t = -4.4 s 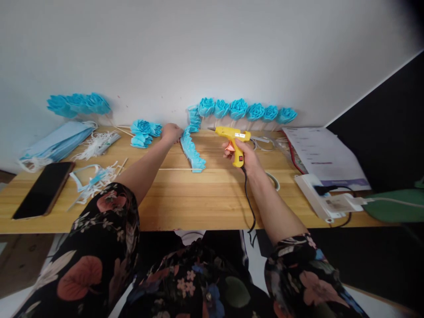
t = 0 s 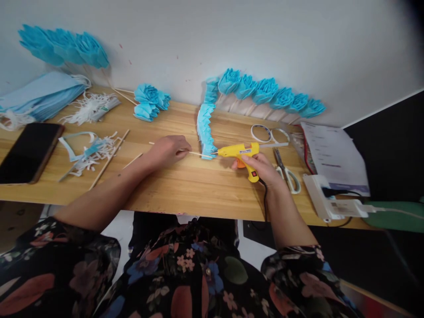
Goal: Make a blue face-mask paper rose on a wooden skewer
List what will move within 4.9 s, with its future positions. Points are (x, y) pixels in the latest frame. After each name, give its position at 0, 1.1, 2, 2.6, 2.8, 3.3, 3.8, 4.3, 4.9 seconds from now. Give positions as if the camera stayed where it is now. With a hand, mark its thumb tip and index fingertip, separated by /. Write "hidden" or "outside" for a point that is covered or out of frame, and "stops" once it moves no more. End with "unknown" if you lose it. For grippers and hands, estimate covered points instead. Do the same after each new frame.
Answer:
yellow hot glue gun: (242, 153) (247, 150) (246, 146) (242, 148) (242, 149) (249, 146) (243, 149) stops
right hand: (239, 156)/(234, 166) (244, 153)/(237, 162) (244, 148)/(236, 158) (240, 151)/(234, 161) (238, 151)/(234, 162) (246, 148)/(239, 155) (241, 152)/(235, 160) stops

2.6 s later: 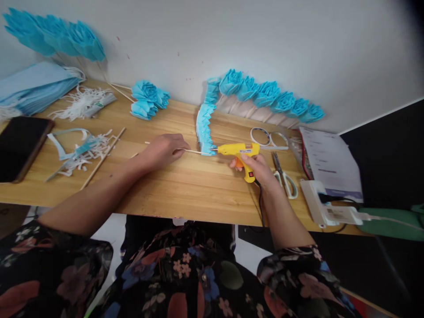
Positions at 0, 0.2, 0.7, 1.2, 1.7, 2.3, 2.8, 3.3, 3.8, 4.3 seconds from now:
yellow hot glue gun: (242, 152) (241, 152) (249, 150) (243, 153) (244, 151) (244, 152) (245, 146) (239, 129) (237, 121) (235, 123)
right hand: (240, 155)/(233, 165) (238, 155)/(232, 165) (246, 152)/(238, 158) (241, 155)/(234, 164) (242, 154)/(236, 162) (243, 155)/(235, 163) (243, 150)/(235, 153) (229, 137)/(229, 133) (224, 133)/(226, 128) (227, 128)/(225, 129)

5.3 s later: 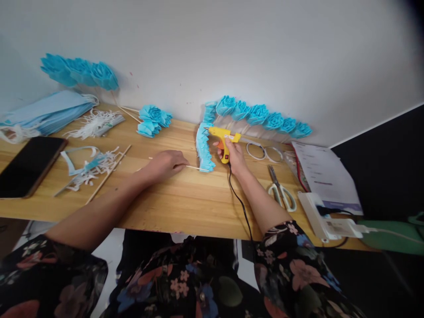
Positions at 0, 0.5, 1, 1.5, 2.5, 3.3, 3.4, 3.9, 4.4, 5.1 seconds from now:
right hand: (226, 136)/(215, 145) (229, 134)/(216, 144) (231, 134)/(217, 143) (221, 139)/(218, 143) (214, 142)/(214, 146) (217, 142)/(215, 145) (219, 142)/(217, 145) (218, 146)/(216, 148) (219, 146)/(217, 148) (220, 149)/(218, 151)

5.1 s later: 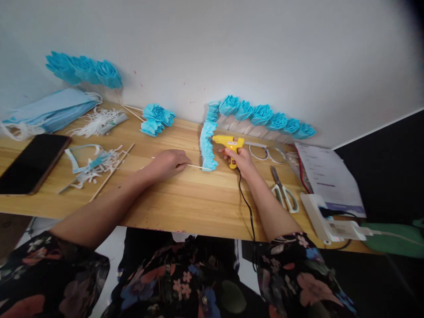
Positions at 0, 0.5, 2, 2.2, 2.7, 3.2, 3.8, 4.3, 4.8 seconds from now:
right hand: (223, 149)/(221, 151) (222, 152)/(221, 154) (221, 156)/(217, 154) (221, 156)/(217, 154) (222, 154)/(219, 155) (226, 158)/(223, 158) (226, 158)/(223, 159) (229, 156)/(226, 158) (230, 160)/(226, 160)

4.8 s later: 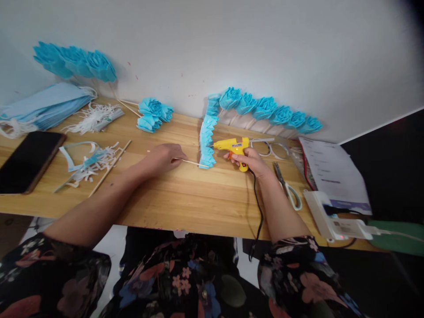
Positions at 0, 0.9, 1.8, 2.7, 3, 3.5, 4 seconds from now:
yellow hot glue gun: (235, 146) (233, 147) (234, 150) (236, 150) (242, 145) (241, 156) (238, 156)
right hand: (230, 157)/(226, 157) (229, 157)/(225, 158) (229, 161)/(227, 162) (231, 161)/(228, 162) (237, 155)/(232, 155) (237, 167)/(232, 167) (234, 168)/(229, 168)

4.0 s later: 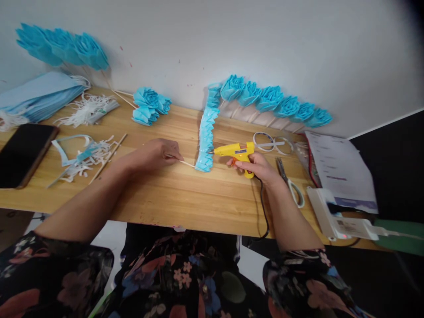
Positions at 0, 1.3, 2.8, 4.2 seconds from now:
yellow hot glue gun: (238, 151) (240, 153) (248, 145) (247, 150)
left hand: (179, 158)/(183, 163) (180, 159)/(182, 163) (183, 160)/(183, 162) (200, 155)/(193, 159)
right hand: (234, 163)/(229, 163) (235, 165)/(232, 166) (241, 150)/(243, 157) (211, 161)/(208, 163)

